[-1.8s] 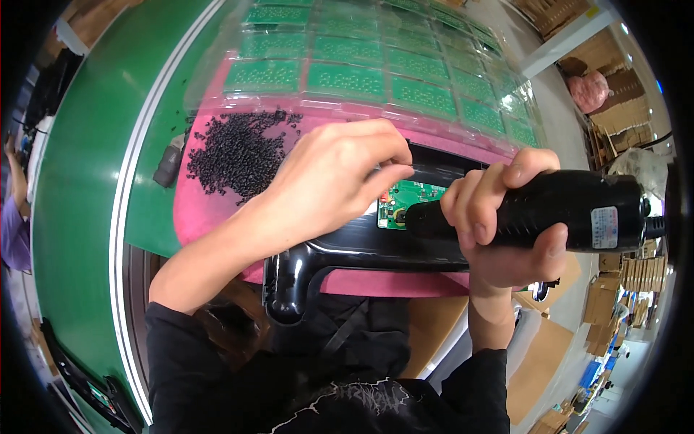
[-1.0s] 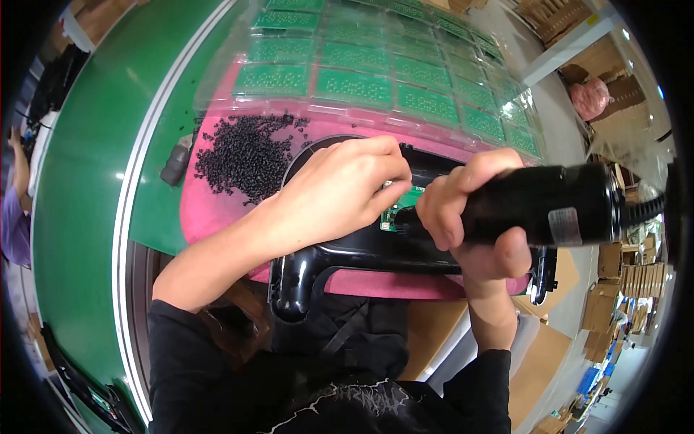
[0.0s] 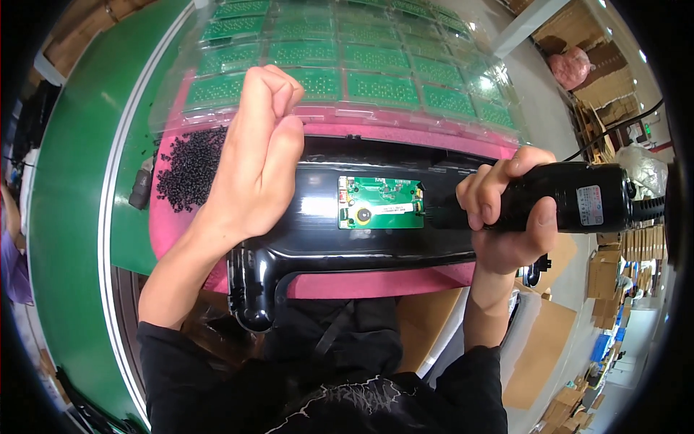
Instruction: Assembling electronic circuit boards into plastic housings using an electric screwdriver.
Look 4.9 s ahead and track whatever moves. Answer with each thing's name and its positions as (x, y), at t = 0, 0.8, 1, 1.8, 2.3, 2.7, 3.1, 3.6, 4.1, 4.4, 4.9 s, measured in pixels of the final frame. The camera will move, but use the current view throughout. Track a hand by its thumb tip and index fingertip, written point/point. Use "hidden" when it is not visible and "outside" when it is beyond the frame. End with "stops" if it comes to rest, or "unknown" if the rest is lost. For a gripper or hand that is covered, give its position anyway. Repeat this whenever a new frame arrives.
black electric screwdriver: (531, 200) (499, 118) (458, 88) stops
black plastic housing with circuit board: (382, 232) (383, 232) (382, 232) (170, 198) (83, 182) (50, 242) stops
black plastic housing: hidden hidden hidden hidden (462, 322) (498, 269) (410, 219) (411, 224) (390, 224) stops
green circuit board: hidden hidden hidden hidden hidden hidden hidden hidden (296, 17) (414, 165) (430, 219)
white foam wrapping sheet: hidden hidden hidden (473, 307) (448, 317) hidden hidden hidden hidden hidden hidden
left hand: (295, 129)/(288, 111) (320, 173)/(314, 155) (319, 181)/(303, 168) (32, 235)/(36, 226) (45, 188)/(48, 183) (277, 156)/(285, 124) (348, 189)/(349, 170) (352, 185)/(360, 165) (343, 168)/(332, 141) (357, 184)/(381, 109) (364, 228)/(383, 154)
right hand: (558, 204)/(510, 161) (534, 100)/(519, 101) (534, 123)/(516, 115) (470, 304)/(476, 303) (478, 316)/(476, 326) (507, 313)/(514, 315) (378, 224)/(404, 204) (230, 59)/(236, 36) (337, 10)/(332, 4) (434, 143)/(429, 130) (470, 199)/(478, 180)

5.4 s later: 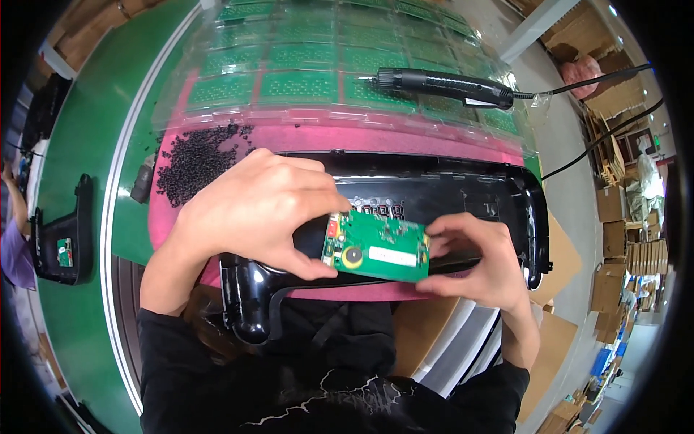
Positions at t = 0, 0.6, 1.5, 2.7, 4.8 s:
black electric screwdriver: (445, 85) (445, 85) (445, 85) (501, 188) (509, 160)
green circuit board: (377, 246) (372, 216) stops
left hand: (323, 259)/(340, 203) (325, 240)/(331, 186) (322, 197)/(318, 162) (320, 188)/(326, 175) (306, 213)/(348, 205)
right hand: (423, 284)/(432, 230) (415, 240)/(421, 197) (430, 241)/(430, 173) (588, 169)/(531, 136) (530, 149)/(491, 131)

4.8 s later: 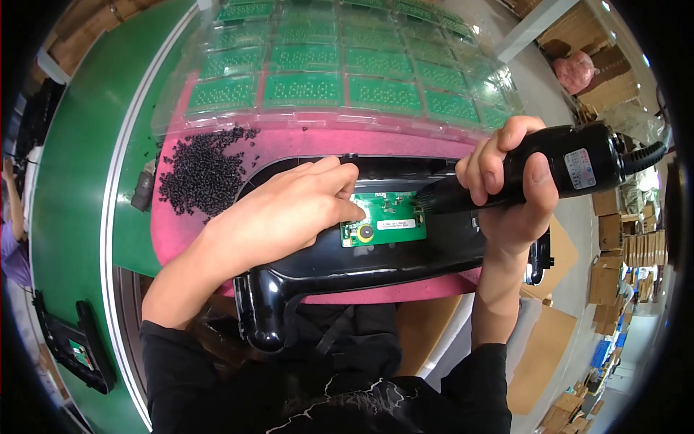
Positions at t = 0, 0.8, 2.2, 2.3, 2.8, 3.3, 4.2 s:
black electric screwdriver: (526, 169) (527, 231) (482, 161) (474, 149) (495, 189) (525, 217) (544, 215)
left hand: (318, 220)/(360, 211) (365, 218)/(384, 200) (340, 136)/(320, 149) (341, 134)/(325, 144) (350, 189)/(349, 178) (364, 215)/(366, 201) (356, 200)/(356, 194)
right hand: (544, 158)/(505, 139) (633, 280)/(600, 205) (465, 163)/(421, 135) (442, 160)/(406, 132) (555, 199)/(486, 144) (641, 275)/(603, 193) (573, 218)/(534, 183)

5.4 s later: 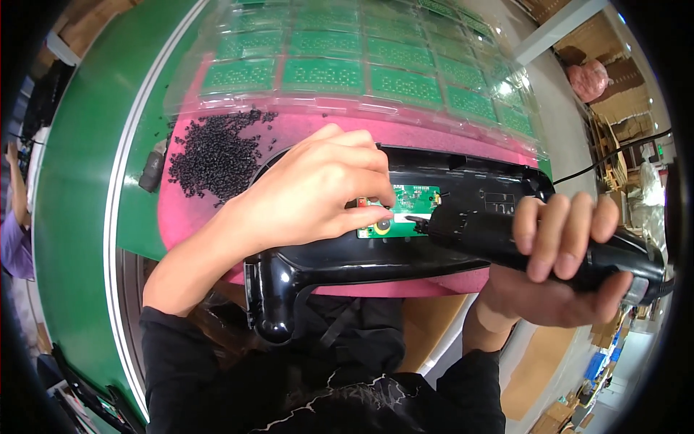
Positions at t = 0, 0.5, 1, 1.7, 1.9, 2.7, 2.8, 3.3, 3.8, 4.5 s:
black electric screwdriver: (542, 245) (534, 227) (499, 234) (496, 232) (505, 137) (530, 109) stops
black plastic housing: (396, 228) (396, 228) (396, 228) (392, 223) (402, 224) (169, 174) (150, 170) (56, 152) (44, 204) (47, 273)
green circuit board: (399, 210) (399, 210) (399, 210) (393, 205) (403, 215) hidden hidden hidden hidden (50, 283)
white foam wrapping sheet: hidden hidden hidden hidden hidden (465, 334) (465, 334) (450, 329) (464, 328) (499, 362)
left hand: (378, 214)/(379, 201) (378, 190)/(388, 180) (365, 157)/(365, 146) (340, 154)/(346, 139) (342, 160)/(341, 145) (53, 275)/(37, 261) (52, 295)/(34, 277) (36, 222)/(44, 196) (46, 177)/(45, 146) (456, 178)/(466, 162)
right hand: (626, 283)/(602, 224) (619, 263)/(571, 199) (512, 268)/(467, 197) (494, 250)/(461, 169) (551, 102)/(524, 100) (500, 318)/(517, 320) (474, 323)/(490, 327) (464, 328)/(459, 332) (441, 325)/(430, 327) (525, 348)/(534, 344)

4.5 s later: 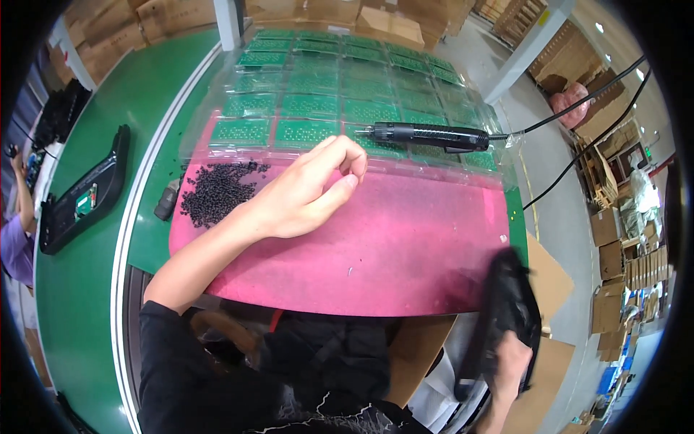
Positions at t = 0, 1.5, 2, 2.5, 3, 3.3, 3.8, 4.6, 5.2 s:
black electric screwdriver: (429, 136) (429, 136) (429, 136) (429, 136) (429, 136) (429, 136) (429, 136) (429, 136) (409, 129)
black plastic housing: (504, 320) (372, 252) stops
green circuit board: hidden (326, 96) (389, 218) (389, 204) (389, 231) (376, 259) (375, 240) (339, 224) (339, 224)
left hand: (349, 183)/(352, 172) (302, 176)/(308, 174) (335, 224)/(356, 190) (335, 212)/(346, 193) (342, 255)/(367, 192) (333, 276)/(352, 229) (336, 262)/(348, 214) (325, 202)/(323, 180) (289, 167)/(293, 161)
right hand: (489, 349)/(497, 344) (358, 106)/(342, 79) (412, 225)/(409, 186) (433, 206)/(442, 190) (439, 225)/(434, 214) (411, 295)/(412, 248) (409, 269)/(412, 223) (424, 243)/(428, 202) (387, 119)/(399, 120)

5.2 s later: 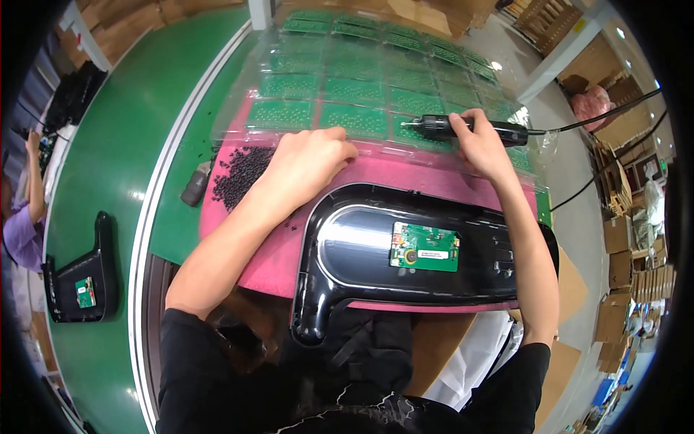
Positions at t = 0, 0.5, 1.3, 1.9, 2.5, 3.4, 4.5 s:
black electric screwdriver: (473, 129) (511, 120) (547, 253) (535, 261) (522, 245) (523, 261) (521, 207)
left hand: (344, 162)/(347, 155) (332, 161)/(339, 156) (390, 233)/(387, 222) (397, 248)/(394, 229) (397, 252)/(395, 227) (389, 238)/(393, 231) (385, 250)/(393, 241)
right hand: (452, 115)/(460, 118) (500, 134)/(537, 98) (607, 275)/(566, 229) (598, 294)/(556, 237) (578, 257)/(529, 216) (589, 285)/(550, 236) (496, 208)/(491, 193)

